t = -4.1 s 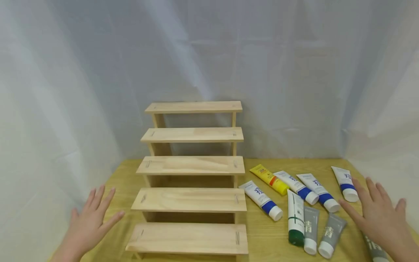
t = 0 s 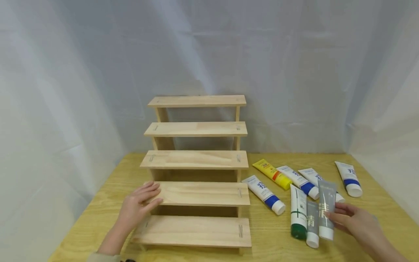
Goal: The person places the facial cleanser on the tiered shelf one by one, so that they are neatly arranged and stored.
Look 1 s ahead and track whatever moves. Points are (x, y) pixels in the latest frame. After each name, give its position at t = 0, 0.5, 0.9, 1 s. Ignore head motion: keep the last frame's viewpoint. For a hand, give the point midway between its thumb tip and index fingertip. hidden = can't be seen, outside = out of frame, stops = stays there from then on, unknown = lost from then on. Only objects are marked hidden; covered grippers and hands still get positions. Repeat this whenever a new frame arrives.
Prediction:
gray cleanser tube with white cap: (327, 210) (297, 179) (275, 152) hidden
right hand: (319, 205) (289, 176) (268, 152) unknown

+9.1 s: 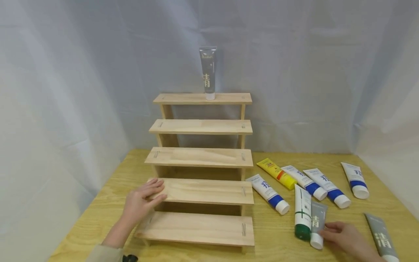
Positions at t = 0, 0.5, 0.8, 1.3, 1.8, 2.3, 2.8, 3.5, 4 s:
gray cleanser tube with white cap: hidden (317, 224) (316, 224) (316, 223) (318, 222) (322, 218) (323, 215) (320, 203) (309, 193)

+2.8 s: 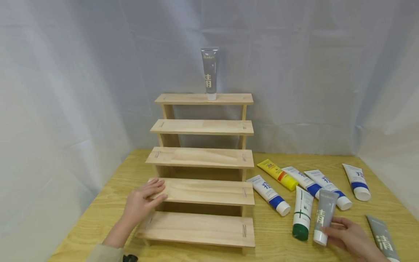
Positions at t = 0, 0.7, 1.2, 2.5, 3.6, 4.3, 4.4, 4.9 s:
gray cleanser tube with white cap: (324, 216) (321, 205) (310, 194) (279, 180) (254, 166) (237, 152) (236, 151) (225, 137)
right hand: (315, 220) (314, 209) (302, 200) (270, 186) (247, 174) (232, 162) (230, 161) (219, 147)

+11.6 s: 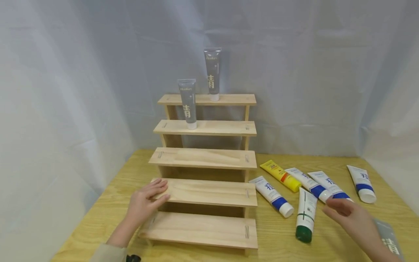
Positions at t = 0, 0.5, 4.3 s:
right hand: (314, 201) (333, 213) unknown

